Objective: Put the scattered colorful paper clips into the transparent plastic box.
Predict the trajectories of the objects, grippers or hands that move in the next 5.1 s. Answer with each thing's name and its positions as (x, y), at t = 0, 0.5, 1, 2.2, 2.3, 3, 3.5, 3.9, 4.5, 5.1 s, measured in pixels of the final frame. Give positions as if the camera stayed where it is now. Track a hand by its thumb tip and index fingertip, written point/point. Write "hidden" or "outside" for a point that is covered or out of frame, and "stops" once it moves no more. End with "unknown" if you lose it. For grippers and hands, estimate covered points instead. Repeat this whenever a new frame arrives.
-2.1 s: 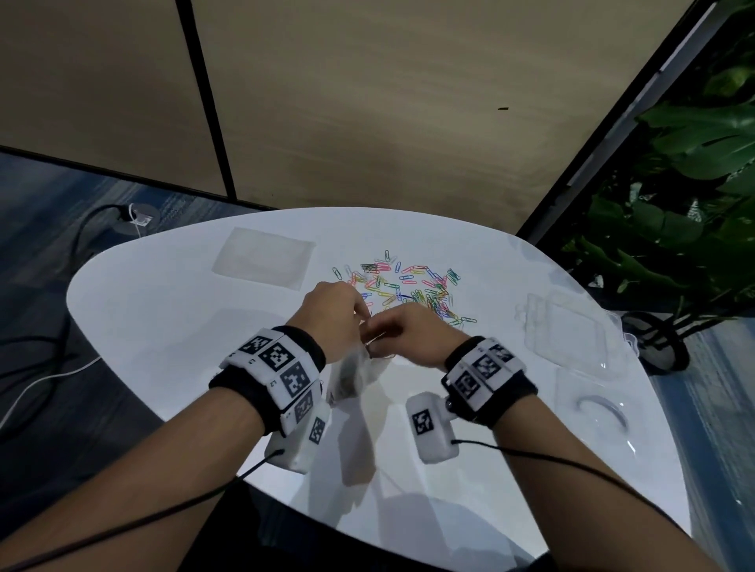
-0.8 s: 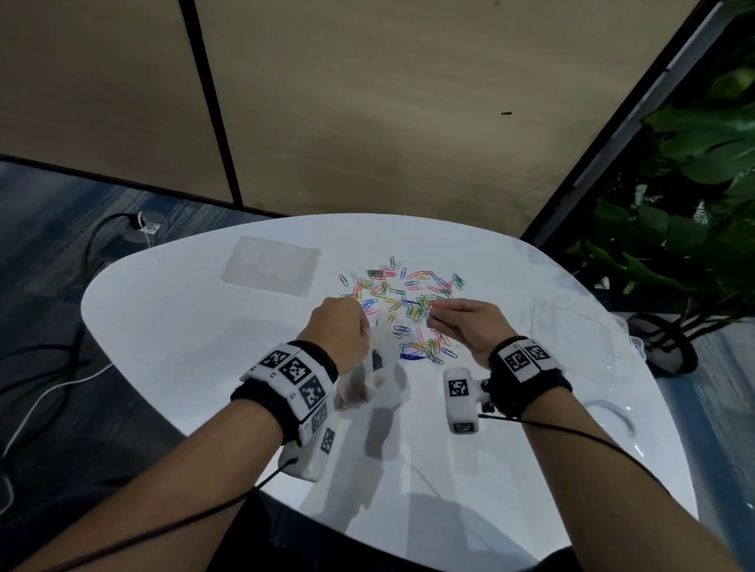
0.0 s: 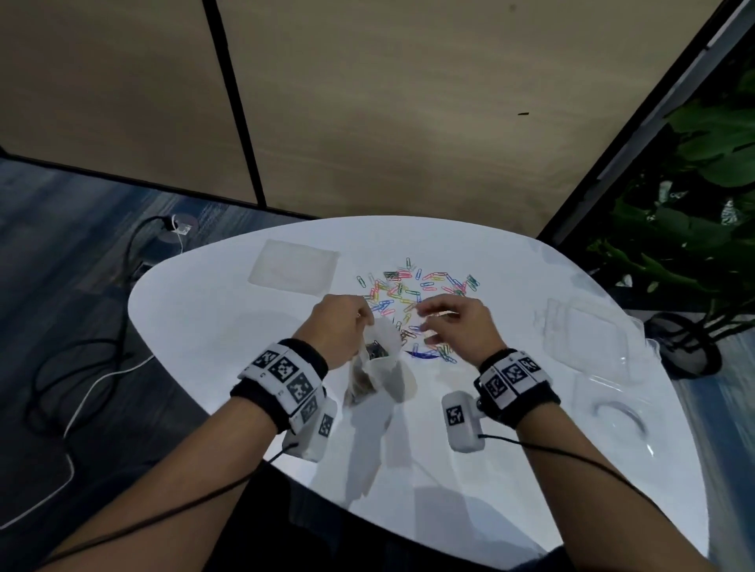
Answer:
small clear plastic bag: (375, 360) (322, 330) (322, 337) (282, 326) (281, 325) (298, 332) (320, 347) (322, 346) (307, 326) (312, 329)
left hand: (361, 316)/(369, 328) (313, 289)/(319, 299) (319, 303)/(321, 311) (269, 291)/(277, 298) (271, 292)/(279, 298) (293, 299)/(300, 307) (326, 306)/(334, 312) (322, 303)/(330, 310) (289, 290)/(298, 293) (304, 293)/(311, 296)
right hand: (428, 326)/(417, 313) (426, 358)/(440, 324) (431, 343)/(424, 348) (334, 327)/(334, 298) (337, 335)/(331, 309) (386, 300)/(387, 296) (343, 329)/(342, 317) (343, 329)/(324, 321) (351, 394)/(338, 365) (410, 342)/(403, 341)

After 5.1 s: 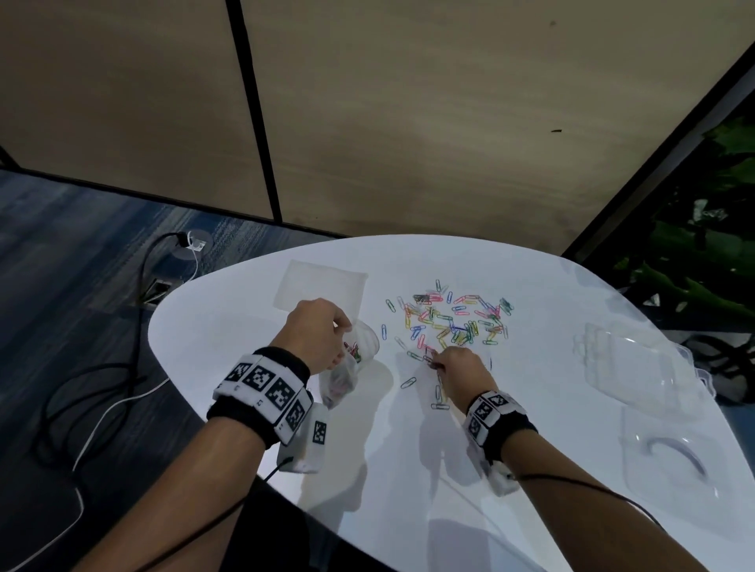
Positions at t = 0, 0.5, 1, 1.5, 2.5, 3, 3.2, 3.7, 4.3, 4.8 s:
small clear plastic bag: (348, 363) (357, 371) (355, 383) (363, 371) (366, 372) (354, 383) (354, 381) (351, 372) stops
left hand: (340, 325)/(347, 326) (358, 330)/(365, 336) (365, 339)/(375, 345) (358, 333)/(368, 340) (362, 336)/(371, 341) (359, 339)/(368, 342) (359, 338)/(367, 343) (340, 336)/(350, 338) (335, 331)/(344, 332) (340, 328)/(348, 333)
right hand: (444, 372)/(435, 370) (395, 354)/(386, 341) (377, 364)/(374, 383) (449, 421)/(478, 362) (446, 365)/(445, 362) (386, 360)/(381, 345) (380, 354)/(371, 338) (436, 392)/(458, 351) (393, 354)/(395, 326) (428, 348)/(422, 350)

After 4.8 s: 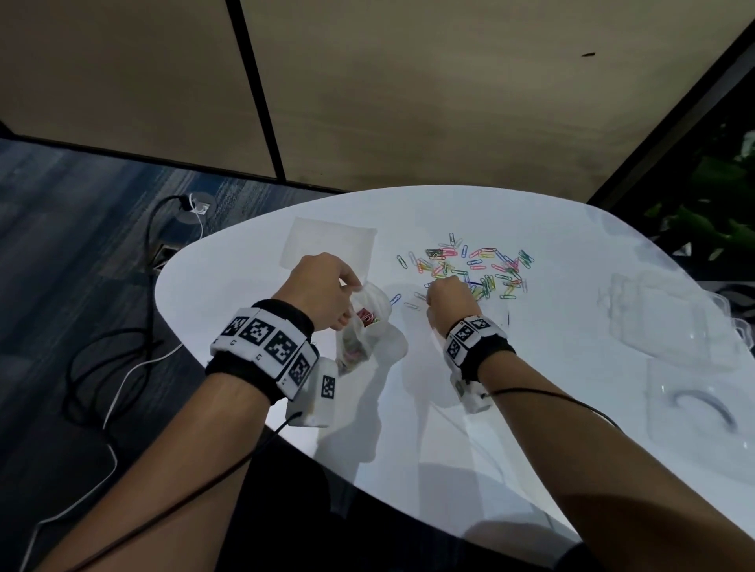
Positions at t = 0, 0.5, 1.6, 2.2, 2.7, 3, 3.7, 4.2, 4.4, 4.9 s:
small clear plastic bag: (362, 326) (362, 322) (318, 311) (337, 313) (333, 322) (332, 319) (335, 314) (341, 314) (349, 315) (354, 317)
left hand: (349, 284)/(357, 289) (351, 283)/(359, 286) (303, 275)/(313, 277) (321, 281)/(338, 282) (332, 282)/(345, 283) (322, 287)/(338, 283) (318, 286)/(330, 283) (327, 283)/(341, 285) (336, 283)/(349, 284) (347, 281)/(358, 280)
right hand: (443, 303)/(436, 306) (392, 277)/(386, 271) (412, 318)/(405, 288) (437, 295)/(438, 290) (361, 295)/(350, 288) (362, 285)/(338, 288) (429, 314)/(420, 286) (475, 289)/(468, 294) (473, 268)/(471, 273) (377, 287)/(370, 280)

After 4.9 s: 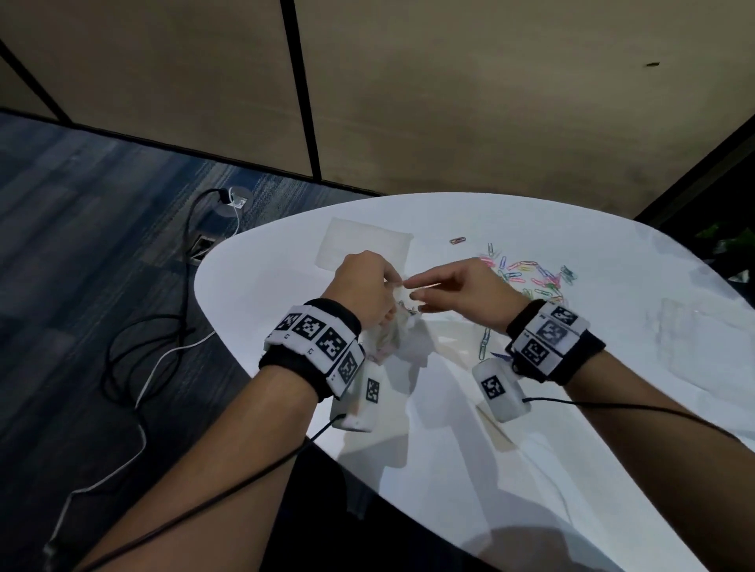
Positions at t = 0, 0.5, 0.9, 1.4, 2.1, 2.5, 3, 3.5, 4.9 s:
small clear plastic bag: (390, 322) (396, 318) (397, 319) (400, 318) (414, 319) stops
left hand: (386, 285)/(397, 285) (386, 281)/(398, 280) (387, 280)/(396, 281) (393, 283)/(405, 284) (405, 284)/(417, 284) (405, 278)/(414, 281) stops
right hand: (418, 294)/(410, 285) (452, 257)/(461, 230) (489, 289)/(484, 281) (499, 281)/(498, 280) (521, 270)/(506, 259) (523, 268)/(530, 256) (489, 272)/(489, 252) (524, 296)/(521, 298) (535, 323)/(539, 311)

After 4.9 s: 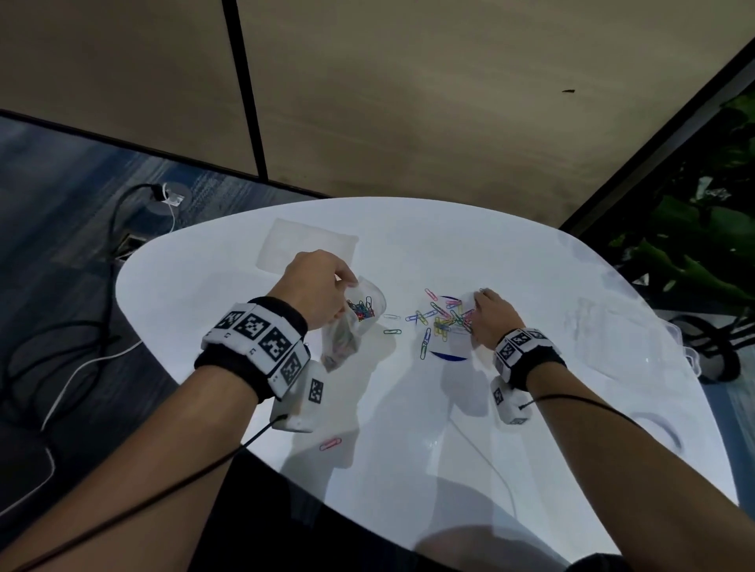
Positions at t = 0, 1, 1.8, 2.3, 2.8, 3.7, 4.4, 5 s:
small clear plastic bag: (350, 322) (350, 324) (341, 320) (332, 321) (339, 320) (357, 326) (359, 337) (353, 325)
red paper clip: (330, 443) (330, 443) (330, 443) (374, 371) (403, 321) hidden hidden hidden
left hand: (341, 278)/(353, 286) (343, 288)/(353, 287) (319, 284)/(332, 281) (314, 282)/(328, 281) (321, 285)/(338, 283) (357, 294)/(369, 295) (365, 297)/(378, 297) (344, 285)/(358, 292)
right hand: (471, 323)/(474, 312) (394, 285)/(386, 287) (379, 345)/(369, 349) (380, 422)/(360, 379) (418, 337)/(414, 307) (392, 296)/(388, 296) (387, 316)/(377, 325) (449, 304)/(452, 301)

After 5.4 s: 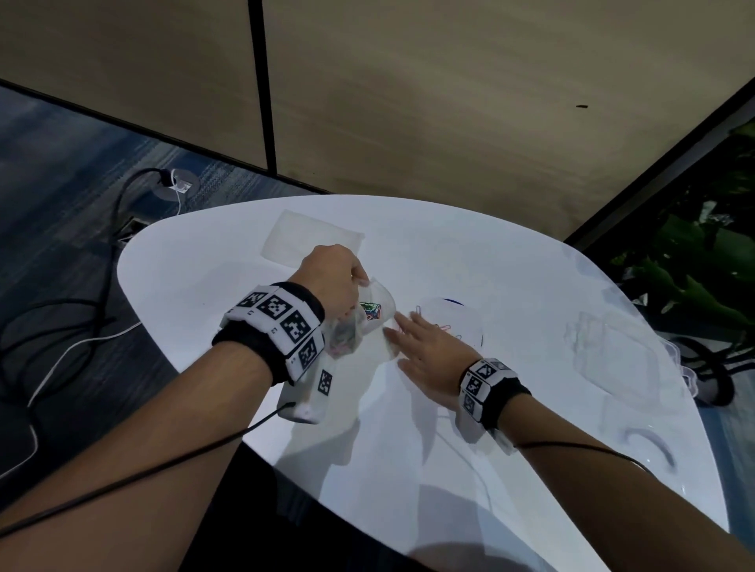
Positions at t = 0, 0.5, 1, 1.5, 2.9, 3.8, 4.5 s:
left hand: (349, 283)/(363, 284) (349, 283)/(365, 286) (352, 285)/(369, 287) (350, 284)/(366, 287) (350, 286)/(364, 292) (364, 295)/(378, 301) (359, 295)/(372, 300)
right hand: (402, 357)/(396, 336) (433, 360)/(433, 362) (433, 316)/(432, 312) (413, 276)/(406, 275) (428, 384)/(435, 357) (437, 330)/(436, 324) (447, 382)/(428, 358)

